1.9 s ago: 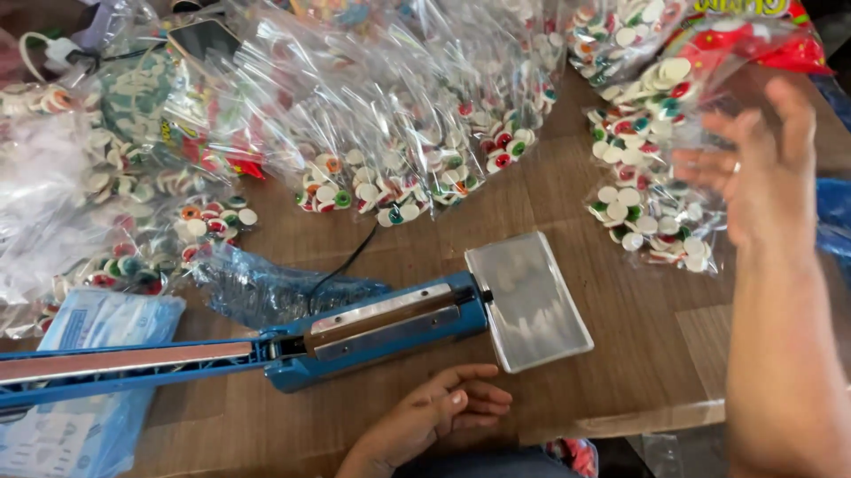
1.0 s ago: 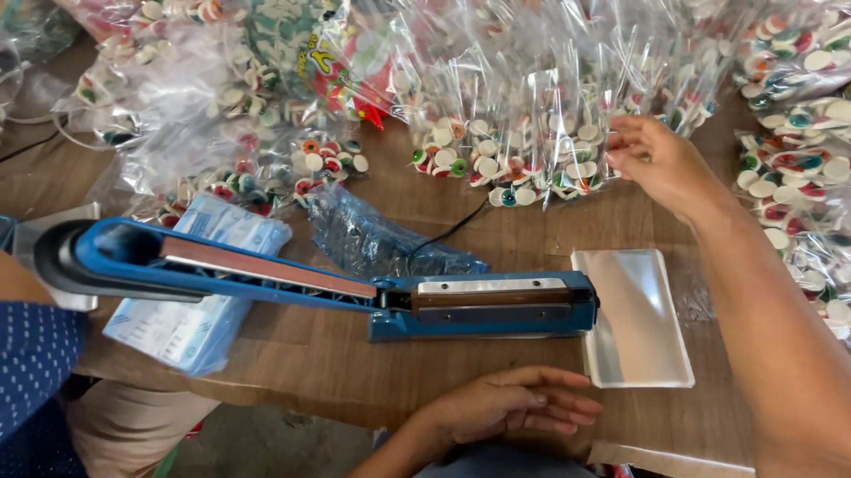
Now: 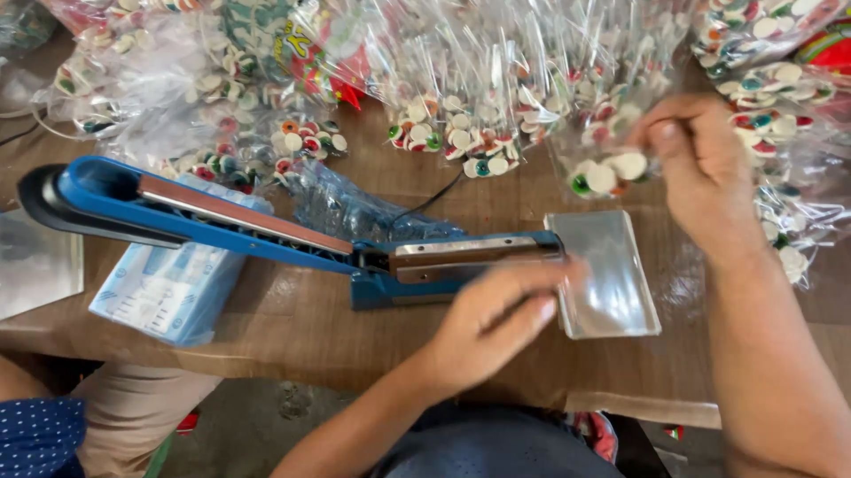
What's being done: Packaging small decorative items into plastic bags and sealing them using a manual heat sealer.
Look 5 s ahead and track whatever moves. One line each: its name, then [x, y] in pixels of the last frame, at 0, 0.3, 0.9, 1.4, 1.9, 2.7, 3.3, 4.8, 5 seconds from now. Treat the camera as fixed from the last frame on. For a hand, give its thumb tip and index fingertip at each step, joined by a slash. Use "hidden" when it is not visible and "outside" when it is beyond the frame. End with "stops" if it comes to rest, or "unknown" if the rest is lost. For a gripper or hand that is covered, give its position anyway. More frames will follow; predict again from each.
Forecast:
clear bag of craft eyes, green and orange: [609, 146] [625, 242] [632, 263] [606, 277] [562, 266] [529, 280] [550, 290] [464, 286] [470, 281]
left hand: [557, 312]/[574, 279] [658, 298]/[643, 214] [640, 298]/[622, 245] [589, 263]/[627, 253] [552, 326]/[555, 288] [518, 324]/[524, 301] [530, 339]/[540, 313] [453, 312]/[466, 301] [451, 310]/[465, 304]
right hand: [657, 131]/[648, 123] [668, 194]/[664, 190] [704, 265]/[704, 218] [677, 274]/[685, 225] [582, 321]/[584, 267] [558, 323]/[563, 302] [582, 279]/[568, 298] [458, 268]/[438, 239] [435, 228]/[425, 193]

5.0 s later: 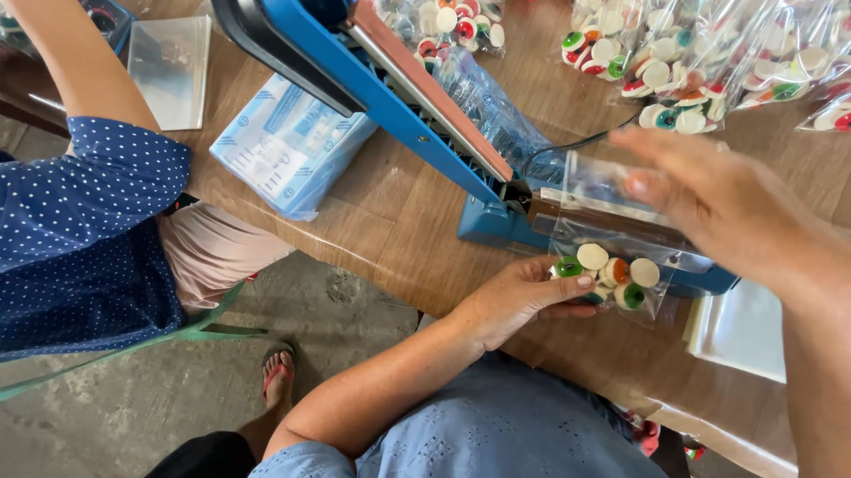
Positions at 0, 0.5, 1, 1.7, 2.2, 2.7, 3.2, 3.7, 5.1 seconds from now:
blue heat sealer with hinged arm: [399, 109] [452, 108] [635, 192] [619, 217] [612, 218] [599, 218] [597, 219] [592, 218] [583, 218]
clear bag of craft eyes, green and orange: [614, 252] [608, 254] [614, 261] [610, 263] [615, 272] [607, 268] [606, 266] [601, 264] [599, 264]
left hand: [587, 280]/[601, 276] [586, 281]/[604, 274] [591, 279]/[605, 272] [589, 284]/[603, 273] [594, 289]/[605, 275] [588, 288]/[594, 273] [585, 288]/[591, 274] stops
right hand: [637, 183]/[622, 132] [519, 99]/[470, 33] [834, 222]/[814, 207] [687, 245]/[672, 212] [692, 250]/[682, 221] [686, 255]/[685, 233] [692, 256]/[698, 237] [693, 258]/[702, 239] [686, 260]/[693, 245]

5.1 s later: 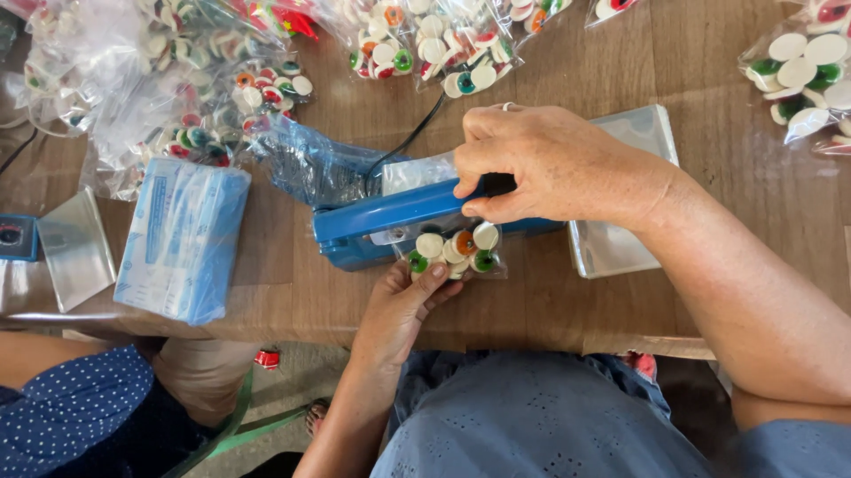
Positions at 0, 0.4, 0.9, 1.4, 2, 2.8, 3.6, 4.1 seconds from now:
blue heat sealer with hinged arm: [406, 208] [421, 201] [441, 188] [344, 158] [152, 234] stops
clear bag of craft eyes, green and orange: [449, 238] [454, 237] [447, 233] [451, 229] [429, 234] [438, 228] [436, 226] [443, 211]
left hand: [441, 267]/[447, 248] [436, 265]/[450, 249] [423, 263]/[449, 252] [424, 271]/[447, 255] [426, 273]/[449, 258] [423, 275]/[437, 261] [409, 275]/[422, 254] [405, 280]/[418, 257]
right hand: [474, 211]/[471, 196] [480, 201]/[474, 189] [507, 212]/[472, 173] [302, 141]/[276, 90] [417, 254]/[405, 194] [426, 267]/[442, 186] [445, 273]/[460, 197] [377, 286]/[386, 211]

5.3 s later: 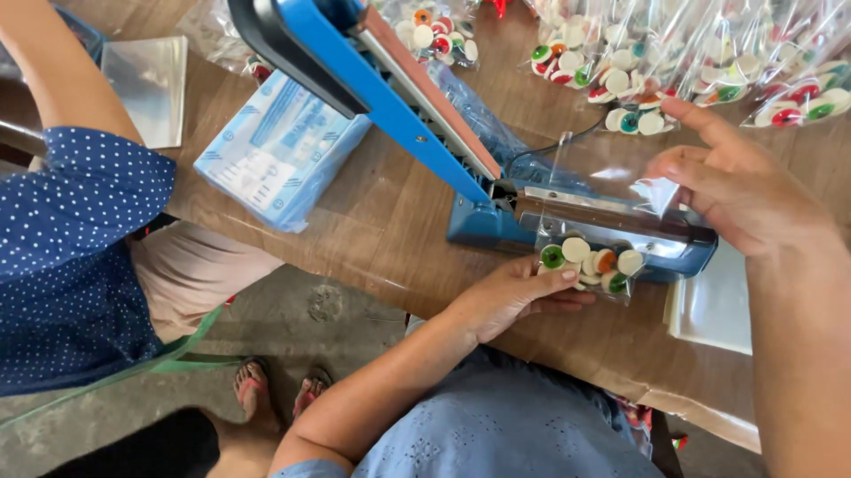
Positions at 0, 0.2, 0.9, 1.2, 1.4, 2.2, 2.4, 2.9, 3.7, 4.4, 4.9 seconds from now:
clear bag of craft eyes, green and orange: [596, 239] [593, 242] [598, 242] [597, 241] [599, 241] [596, 236] [593, 235] [582, 239] [592, 235] [599, 238] [734, 291]
left hand: [574, 275]/[591, 274] [580, 274]/[597, 270] [585, 277]/[602, 274] [582, 277]/[598, 278] [581, 277]/[598, 280] [578, 279]/[593, 285] [576, 279]/[591, 284] [567, 267]/[586, 264] [571, 267]/[586, 266] [579, 274]/[569, 281] [634, 343]/[655, 317]
right hand: [666, 167]/[659, 113] [656, 180]/[642, 179] [661, 163]/[646, 189] [662, 164]/[648, 187] [666, 165]/[651, 189] [669, 167]/[653, 192] [668, 168]/[652, 193] [606, 246]/[615, 214] [572, 165]/[557, 160] [635, 161]/[626, 161] [786, 224]/[756, 212]

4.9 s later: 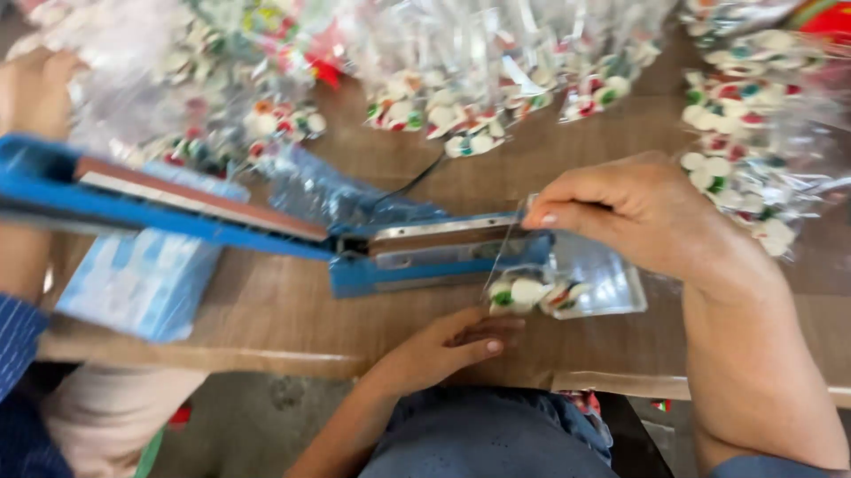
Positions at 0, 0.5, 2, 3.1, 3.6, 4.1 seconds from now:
clear bag of craft eyes, red, green and teal: [475, 129] [475, 129] [538, 203] hidden hidden [494, 233]
left hand: [497, 344]/[518, 313] [468, 301]/[498, 282] [522, 269]/[523, 199] unknown
right hand: [551, 211]/[532, 206] [729, 74]/[741, 60] [557, 231]/[559, 188] unknown

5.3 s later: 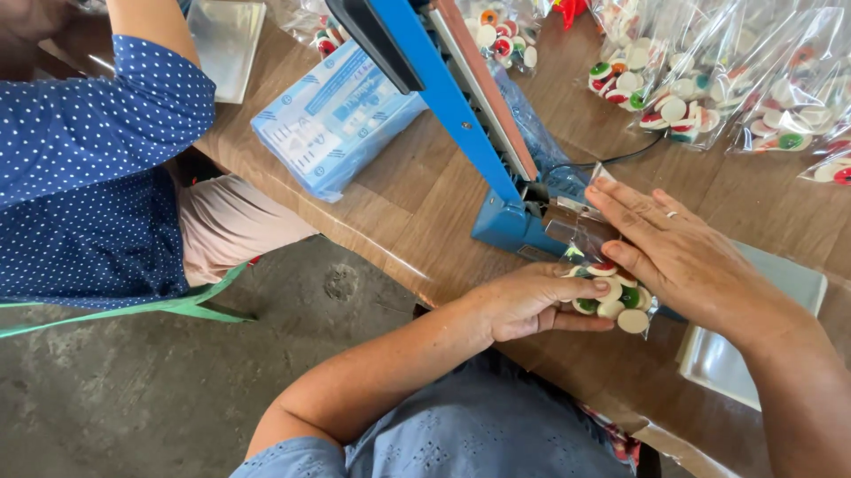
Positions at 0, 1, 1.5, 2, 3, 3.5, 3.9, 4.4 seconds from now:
blue heat sealer with hinged arm: [465, 113] [465, 113] [500, 102] [647, 214] [627, 226] [622, 227] [624, 228] [611, 232]
right hand: [606, 250]/[586, 187] [609, 185]/[596, 141] outside [751, 249]/[721, 175] [681, 257]/[664, 222] [681, 263]/[664, 225] [682, 265]/[678, 235] [678, 266]/[678, 241]

